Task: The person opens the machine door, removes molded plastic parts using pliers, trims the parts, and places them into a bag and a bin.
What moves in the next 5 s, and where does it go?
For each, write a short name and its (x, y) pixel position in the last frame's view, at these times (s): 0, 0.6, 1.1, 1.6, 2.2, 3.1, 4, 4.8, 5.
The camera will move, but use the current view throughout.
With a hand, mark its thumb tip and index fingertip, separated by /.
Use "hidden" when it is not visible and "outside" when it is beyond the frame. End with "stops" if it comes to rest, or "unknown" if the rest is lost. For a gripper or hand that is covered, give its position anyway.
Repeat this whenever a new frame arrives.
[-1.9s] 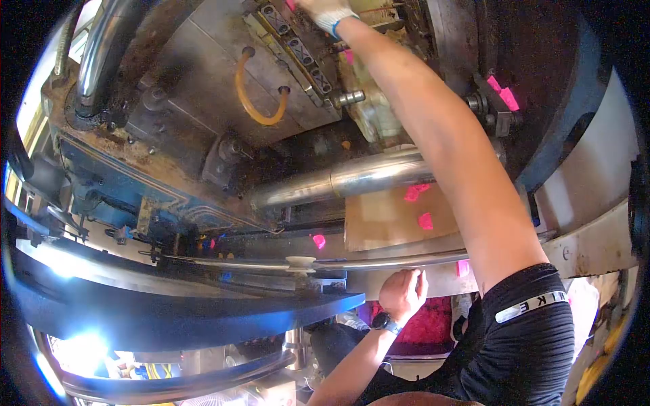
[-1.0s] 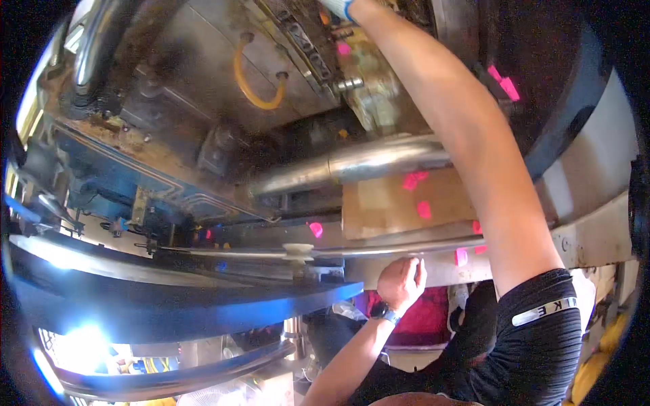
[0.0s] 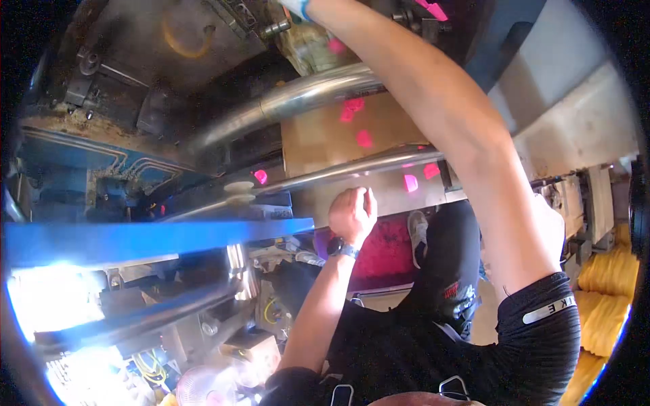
blue sliding machine door with window: (142, 254) (142, 254) (142, 254) (142, 254) (68, 262) (150, 196) (328, 61) outside (247, 31)
orange and black pliers: hidden (431, 257) (547, 258) (549, 259) (555, 260) (478, 254) (480, 253) (491, 260) (490, 262)
pink plastic runner: hidden (448, 210) (570, 227) hidden hidden hidden hidden hidden hidden
left hand: (369, 192)/(365, 194) (372, 237)/(364, 232) (302, 277)/(293, 273) (248, 319)/(224, 285) (271, 296)/(242, 274) (512, 266)/(504, 238) (561, 234)/(565, 204) (570, 232)/(571, 204) (568, 231)/(573, 205)
right hand: outside (428, 240)/(424, 239) (553, 243)/(551, 239) (550, 265)/(551, 261) (552, 257)/(548, 262) (476, 260)/(475, 251) (473, 257)/(475, 251) (482, 265)/(486, 257) (484, 265)/(487, 260)

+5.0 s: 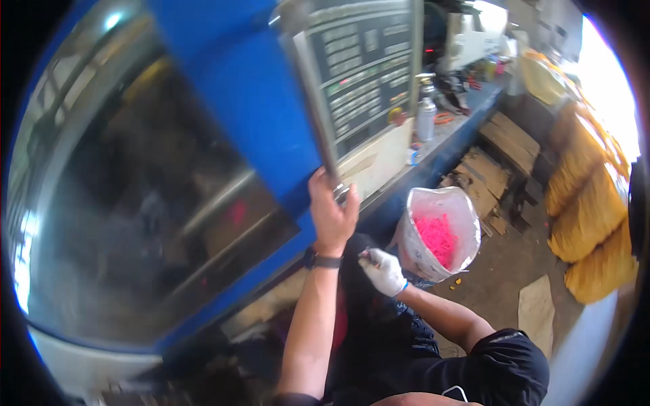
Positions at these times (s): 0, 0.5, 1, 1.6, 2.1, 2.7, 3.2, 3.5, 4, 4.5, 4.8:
blue sliding machine door with window: (157, 188) (201, 249) (240, 259) (289, 212) (305, 202) (308, 196) (296, 197) stops
orange and black pliers: (368, 257) (374, 255) (381, 254) hidden hidden hidden (324, 296) (288, 311) (279, 313) hidden hidden
left hand: (354, 187)/(339, 172) (349, 190)/(327, 178) (355, 192)/(334, 183) (362, 186)/(346, 178) (364, 186)/(348, 176) (361, 187)/(347, 178) (286, 285)/(290, 281) (279, 298)/(287, 299) (267, 306)/(275, 305) (243, 326)/(247, 323) (234, 337)/(236, 333)
right hand: (363, 262)/(365, 257) (364, 257)/(362, 253) (369, 256)/(369, 254) (391, 254)/(392, 243) (393, 253)/(393, 245) (390, 250)/(389, 246) (312, 285)/(313, 283) (280, 312)/(282, 315) (282, 310)/(285, 318) (329, 308)/(331, 305) (349, 309)/(350, 306)

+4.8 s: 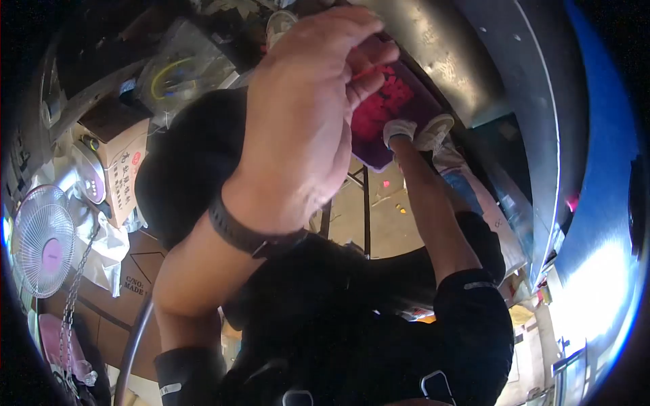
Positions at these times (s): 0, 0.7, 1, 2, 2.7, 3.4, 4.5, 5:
orange and black pliers: hidden hidden hidden hidden hidden hidden (487, 319) (521, 376)
left hand: (343, 10)/(364, 12) (336, 53)/(361, 44) (335, 47)/(362, 39) (349, 64)/(376, 56) (345, 65)/(369, 59) (410, 28)/(436, 31) (499, 106)/(492, 94) (510, 133)/(509, 134)
right hand: (391, 131)/(394, 128) (380, 130)/(384, 126) (382, 132)/(385, 129) (388, 126)/(389, 125) (384, 132)/(385, 131) (408, 155)/(406, 151) (475, 326)/(485, 322) (511, 368)/(525, 367)

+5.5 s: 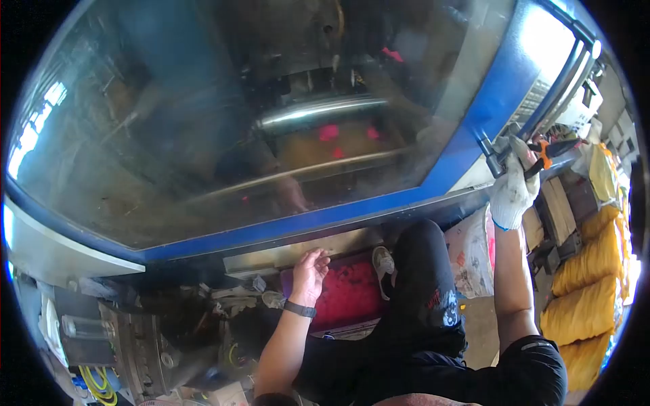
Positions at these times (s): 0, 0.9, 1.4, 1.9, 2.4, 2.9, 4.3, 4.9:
blue sliding machine door with window: (274, 122) (260, 149) (248, 186) (229, 170) (139, 161) (100, 176) (119, 242) (119, 242)
orange and black pliers: (543, 155) (540, 152) (503, 175) (464, 182) (374, 167) (312, 46) hidden (290, 35)
pink plastic runner with molded parts: hidden hidden hidden hidden hidden (290, 9) (291, 19) (291, 24)
left hand: (317, 251)/(318, 249) (319, 249)/(323, 247) (317, 248)/(322, 249) (311, 248)/(316, 246) (271, 243)/(276, 243) (239, 247)/(246, 250) (237, 245)/(241, 244) (239, 245)/(238, 241)
right hand: (514, 160)/(521, 144) (507, 161)/(504, 148) (450, 165)/(458, 166) (407, 198)/(408, 180) (325, 216)/(320, 182) (313, 62)/(318, 72) (286, 33)/(289, 40) (296, 29)/(301, 33)

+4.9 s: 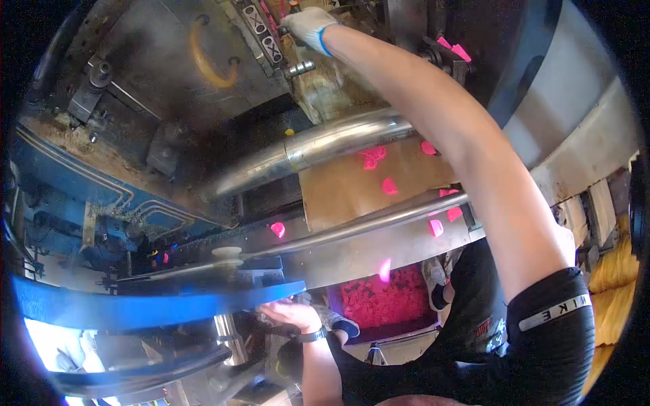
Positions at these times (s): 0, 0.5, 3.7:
right hand: (287, 19)/(297, 22) (278, 2)/(292, 0) outside/(265, 2)

